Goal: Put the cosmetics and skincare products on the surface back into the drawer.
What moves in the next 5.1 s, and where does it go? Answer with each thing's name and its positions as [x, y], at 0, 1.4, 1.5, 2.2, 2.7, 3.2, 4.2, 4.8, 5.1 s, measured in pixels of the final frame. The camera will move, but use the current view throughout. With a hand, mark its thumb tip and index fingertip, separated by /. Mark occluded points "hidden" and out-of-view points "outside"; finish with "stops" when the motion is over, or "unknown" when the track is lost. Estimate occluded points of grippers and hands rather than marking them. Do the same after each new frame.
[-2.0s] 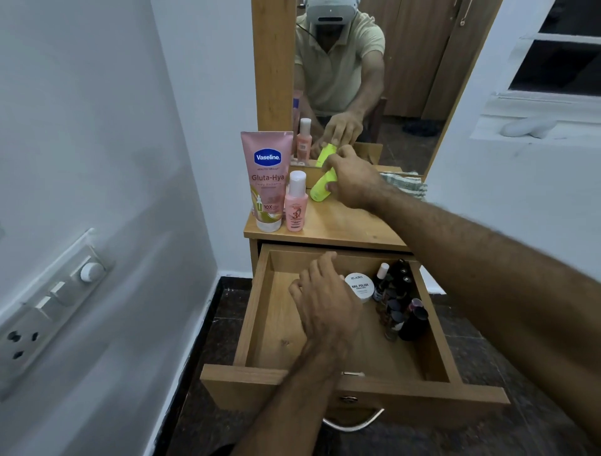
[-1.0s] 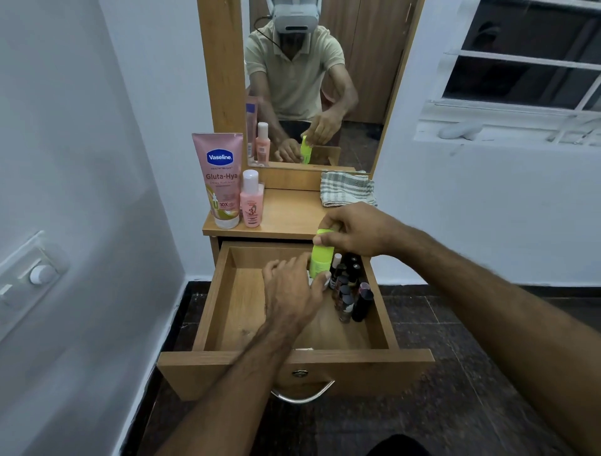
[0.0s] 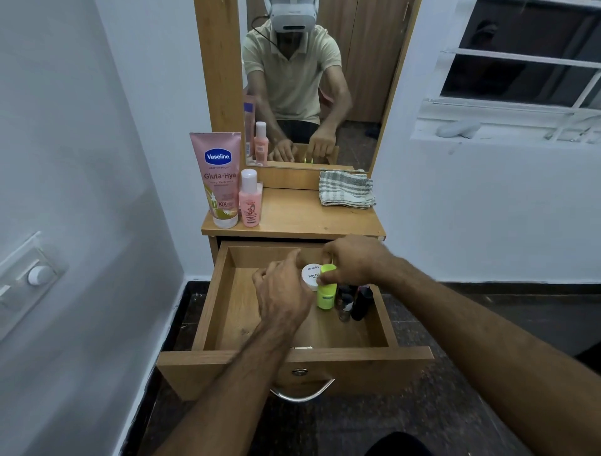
small pink bottle with white cap: [249, 199] [250, 198] [256, 198] [328, 302] [335, 337] [347, 332] [337, 334] stops
pink Vaseline tube: [219, 179] [219, 179] [219, 179] [219, 179] [219, 179] [219, 179] [219, 179] [240, 203] [264, 269]
left hand: [300, 277]/[294, 244] [248, 259]/[241, 245] [249, 261]/[243, 246] [301, 304]/[304, 289] [321, 340]/[320, 336] [318, 330]/[319, 327] [216, 201]/[192, 180] [232, 195]/[227, 188] [251, 252]/[253, 231]
right hand: [318, 280]/[328, 265] [254, 204]/[255, 190] [260, 204]/[262, 192] [333, 297]/[322, 285] [347, 335]/[337, 333] [359, 298]/[362, 307] [233, 205]/[245, 176] [241, 216]/[242, 198] [276, 274]/[252, 258]

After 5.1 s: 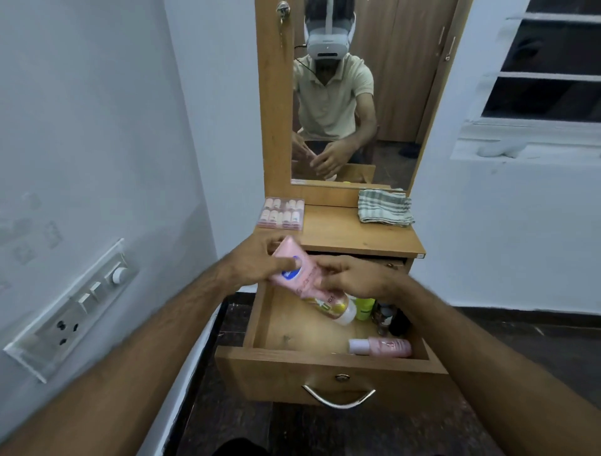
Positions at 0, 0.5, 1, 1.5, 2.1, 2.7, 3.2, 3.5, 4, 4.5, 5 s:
pink Vaseline tube: [310, 280] [310, 314] [317, 332] [318, 336] [311, 338] stops
clear box of small pink tubes: [282, 213] [282, 213] [282, 213] [282, 213] [282, 213] [282, 213] [292, 243] [303, 276] [308, 290] [298, 296] [296, 297]
left hand: [298, 263]/[300, 244] [289, 306]/[290, 293] [301, 338]/[315, 311] [298, 341]/[309, 316] [289, 240]/[287, 242] [264, 235]/[265, 226] [274, 254]/[278, 257] [279, 291]/[276, 276] [292, 292]/[300, 286] [286, 310]/[285, 296] [282, 312]/[281, 291]
right hand: [320, 285]/[298, 270] [338, 333]/[327, 299] [334, 341]/[326, 314] [338, 342]/[326, 317] [320, 256]/[317, 253] [300, 257]/[292, 217] [314, 262]/[306, 249] [325, 275]/[328, 268] [321, 291]/[326, 278] [314, 303]/[312, 290] [310, 307]/[307, 295]

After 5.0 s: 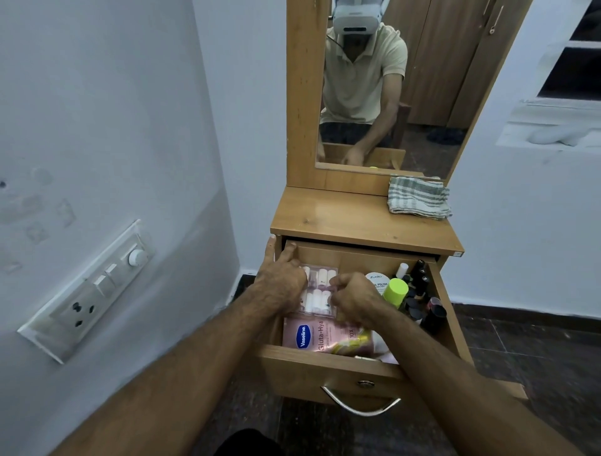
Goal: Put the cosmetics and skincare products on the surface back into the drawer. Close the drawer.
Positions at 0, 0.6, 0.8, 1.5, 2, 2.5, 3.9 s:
pink Vaseline tube: [331, 338] [324, 334] [325, 334] [357, 354] [357, 354] hidden hidden
wooden drawer with metal handle: [366, 369] [366, 369] [366, 369] [367, 366] [363, 319] [362, 269] [359, 257]
left hand: [301, 305]/[301, 283] [303, 308]/[302, 288] [307, 309]/[308, 288] [356, 379]/[354, 364] [351, 321]/[359, 303] [338, 328]/[351, 271] [311, 293]/[315, 254]
right hand: [331, 302]/[328, 288] [342, 338]/[332, 314] [340, 332]/[335, 304] [390, 374]/[386, 370] [388, 319]/[379, 310] [391, 319]/[385, 274] [406, 307]/[411, 265]

